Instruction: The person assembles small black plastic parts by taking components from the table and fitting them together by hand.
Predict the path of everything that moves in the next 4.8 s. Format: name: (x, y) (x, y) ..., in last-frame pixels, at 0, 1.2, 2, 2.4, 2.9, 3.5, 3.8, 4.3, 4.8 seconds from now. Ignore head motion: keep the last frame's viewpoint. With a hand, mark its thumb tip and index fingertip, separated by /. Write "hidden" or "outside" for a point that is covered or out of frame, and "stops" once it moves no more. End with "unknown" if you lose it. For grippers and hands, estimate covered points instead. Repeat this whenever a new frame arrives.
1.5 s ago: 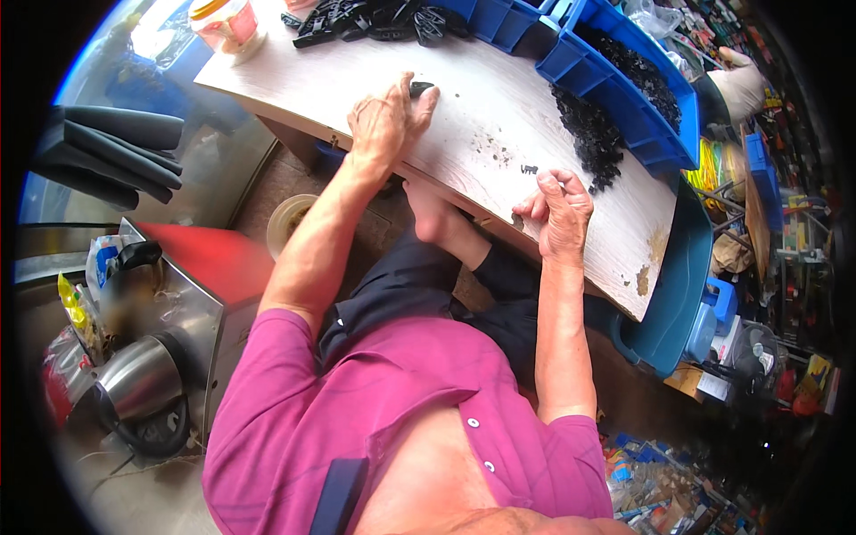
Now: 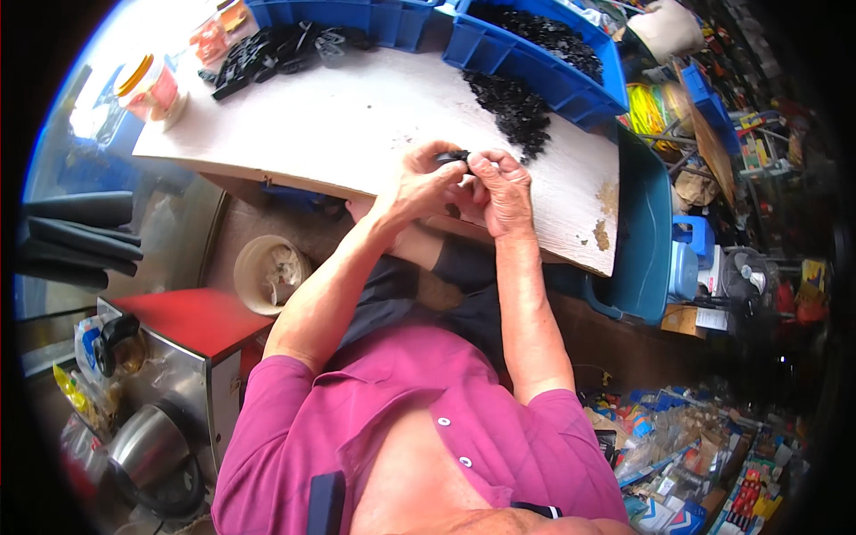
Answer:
black oblong plastic housing: (451, 158) (526, 171) hidden hidden hidden hidden hidden hidden hidden
black oblong plastic housing: hidden hidden hidden hidden hidden hidden hidden (361, 72) (380, 80)
small black plastic clip: hidden hidden hidden hidden (482, 141) (490, 160) (492, 162) (483, 158) (482, 158)
left hand: (467, 164)/(466, 155) (469, 153)/(468, 139) (477, 134)/(481, 126) (471, 126)/(468, 124) (476, 139)/(476, 147) (360, 73)/(352, 50) (309, 54)/(309, 43) (341, 81)/(356, 57) (374, 85)/(370, 67)
right hand: (475, 158)/(476, 156) (545, 172)/(538, 188) (571, 180)/(562, 191) (524, 158)/(523, 165) (493, 150)/(491, 146) (505, 155)/(504, 161) (506, 156)/(501, 157) (497, 155)/(498, 165) (499, 155)/(497, 162)

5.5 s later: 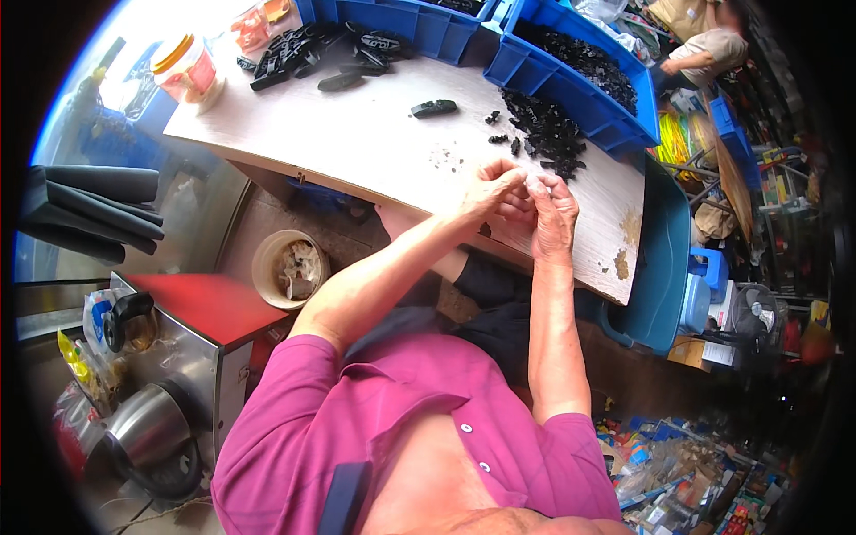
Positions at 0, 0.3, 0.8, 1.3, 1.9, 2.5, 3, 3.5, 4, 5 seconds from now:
black oblong plastic housing: (433, 108) (433, 108) (433, 108) (442, 110) (522, 181) (519, 180) (526, 189) (622, 210) hidden hidden
small black plastic clip: (498, 139) (498, 139) (498, 139) (498, 139) (498, 139) (498, 139) (498, 139) (498, 146) (498, 154) (539, 190)
left hand: (525, 172)/(525, 177) (515, 172)/(516, 175) (513, 170)/(514, 173) (436, 121)/(434, 107) (529, 192)/(531, 178) (511, 167)/(512, 169) (518, 174)/(521, 173) (491, 137)/(492, 129) (532, 179)/(533, 184) (422, 112)/(412, 87)
right hand: (533, 177)/(532, 175) (529, 183)/(530, 177) (525, 185)/(527, 177) (529, 184)/(529, 179) (542, 184)/(543, 183) (537, 175)/(535, 178) (538, 177)/(530, 182) (640, 220)/(623, 222) (546, 186)/(544, 183) (552, 193)/(550, 192)

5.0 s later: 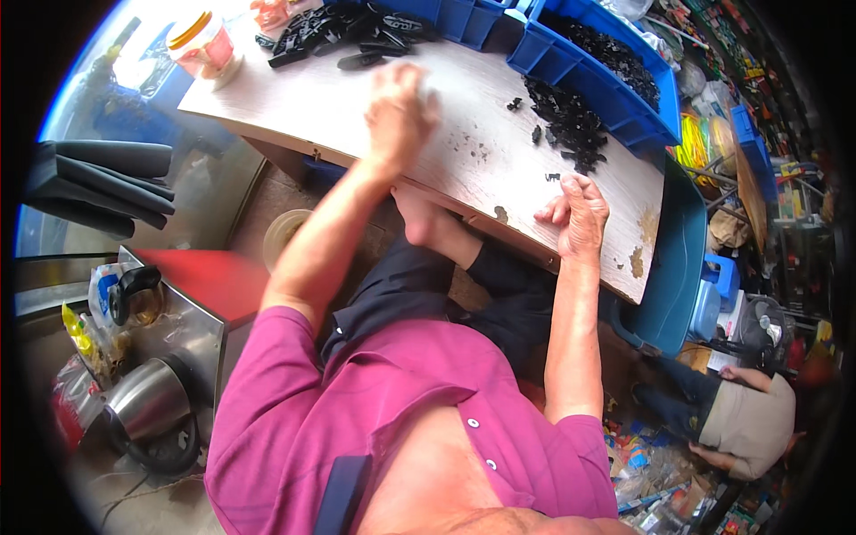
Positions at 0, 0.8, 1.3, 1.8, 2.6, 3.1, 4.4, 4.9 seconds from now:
black oblong plastic housing: (360, 62) (402, 91) (522, 165) (535, 174) (567, 178) hidden hidden hidden
black oblong plastic housing: (383, 49) (383, 49) (383, 49) (383, 49) (383, 49) (383, 49) (398, 67) (415, 93)
small black plastic clip: (552, 177) (554, 167) (538, 166) hidden hidden hidden hidden hidden
small black plastic clip: (514, 103) (514, 103) (514, 103) (514, 103) (508, 101) (526, 128) (541, 165) (540, 165)
left hand: (435, 94)/(425, 69) (401, 100)/(394, 88) (534, 176)/(533, 161) (533, 162)/(531, 166) (513, 100)/(501, 85) (520, 126)/(520, 129) (396, 74)/(391, 66) (413, 94)/(397, 81)
right hand: (566, 180)/(564, 179) (569, 171)/(565, 170) (550, 167)/(551, 166) (547, 167)/(547, 165) (585, 176)/(575, 194) (620, 190)/(614, 191) (558, 166)/(554, 170) (557, 167)/(554, 169)

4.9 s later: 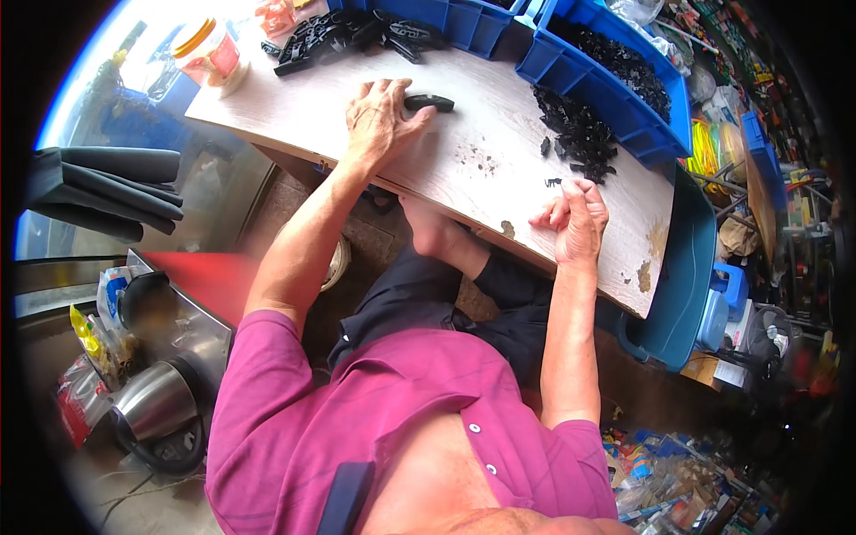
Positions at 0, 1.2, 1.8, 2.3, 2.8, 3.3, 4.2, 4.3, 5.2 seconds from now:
black oblong plastic housing: (428, 103) (473, 130) (507, 158) (536, 186) (543, 197) (548, 197) (663, 234) stops
small black plastic clip: (546, 146) (546, 146) (546, 146) (546, 146) (546, 146) (546, 146) (549, 166) (548, 169) (555, 184)
left hand: (426, 104)/(411, 91) (478, 156)/(478, 140) (506, 167)/(505, 152) (551, 199)/(550, 188) (544, 178)/(542, 185) (545, 181)/(548, 180) (541, 162)/(540, 166) (538, 163)/(538, 166) (414, 68)/(409, 56)
right hand: (569, 183)/(567, 185) (569, 185)/(568, 186) (579, 182)/(576, 179) (562, 186)/(563, 185) (558, 185)/(555, 183) (563, 186)/(552, 200) (601, 196)/(596, 196) (582, 187)/(577, 185) (571, 183)/(568, 185)

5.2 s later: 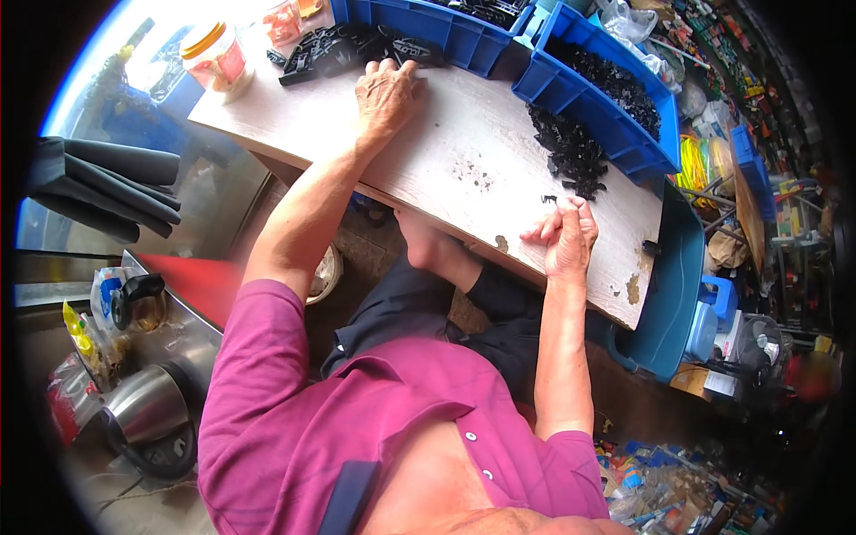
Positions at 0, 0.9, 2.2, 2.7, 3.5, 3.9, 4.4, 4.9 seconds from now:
black oblong plastic housing: hidden (450, 118) (548, 200) (557, 208) hidden hidden hidden hidden
black oblong plastic housing: hidden (418, 51) (418, 51) (418, 51) (418, 51) (418, 51) (423, 61) (428, 71)
left hand: (416, 83)/(412, 71) (442, 126)/(439, 116) (540, 193)/(542, 195) (547, 188)/(550, 182) (547, 180)/(544, 184) (552, 194)/(548, 198) (417, 63)/(424, 46) (430, 73)/(428, 61)
right hand: (564, 199)/(561, 200) (566, 198)/(560, 199) (560, 198)/(556, 203) (574, 206)/(566, 226) (595, 214)/(589, 213) (564, 203)/(562, 200) (570, 205)/(566, 207) (568, 205)/(566, 206)

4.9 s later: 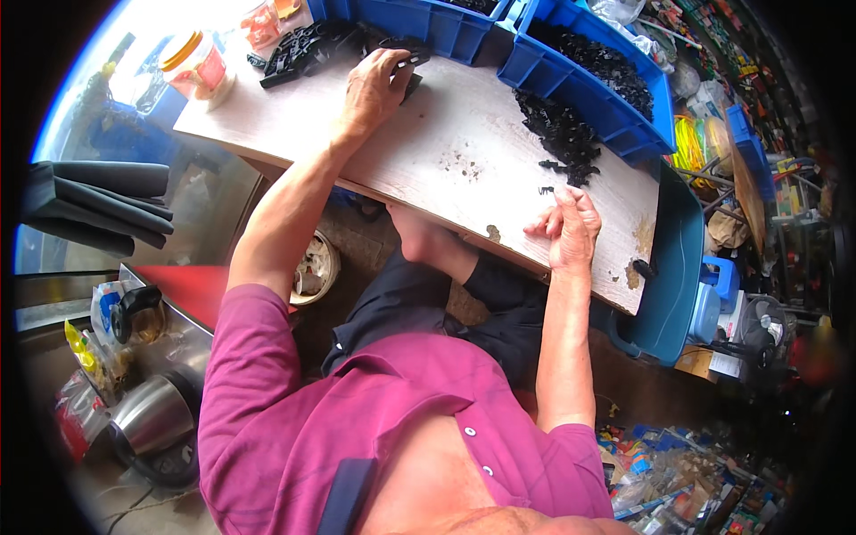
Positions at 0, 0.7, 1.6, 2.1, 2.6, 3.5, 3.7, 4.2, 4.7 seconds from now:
black oblong plastic housing: (409, 62) (435, 111) (528, 187) (536, 190) (557, 202) hidden hidden hidden hidden
black oblong plastic housing: (409, 87) (382, 87) (382, 87) (382, 87) (382, 87) (382, 87) (382, 87) (382, 87) (379, 75)
left hand: (412, 64)/(409, 52) (427, 120)/(425, 104) (539, 196)/(540, 184) (529, 178)/(527, 179) (544, 167)/(540, 154) (557, 199)/(554, 202) (552, 196)/(549, 193) (464, 128)/(456, 107) (375, 87)/(369, 72)
right hand: (560, 191)/(559, 192) (564, 189)/(559, 191) (552, 190)/(552, 189) (544, 187)/(538, 198) (578, 202)/(572, 221) (568, 199)/(565, 195) (568, 200)/(564, 193) (570, 208)/(571, 204) (571, 205)/(569, 202)

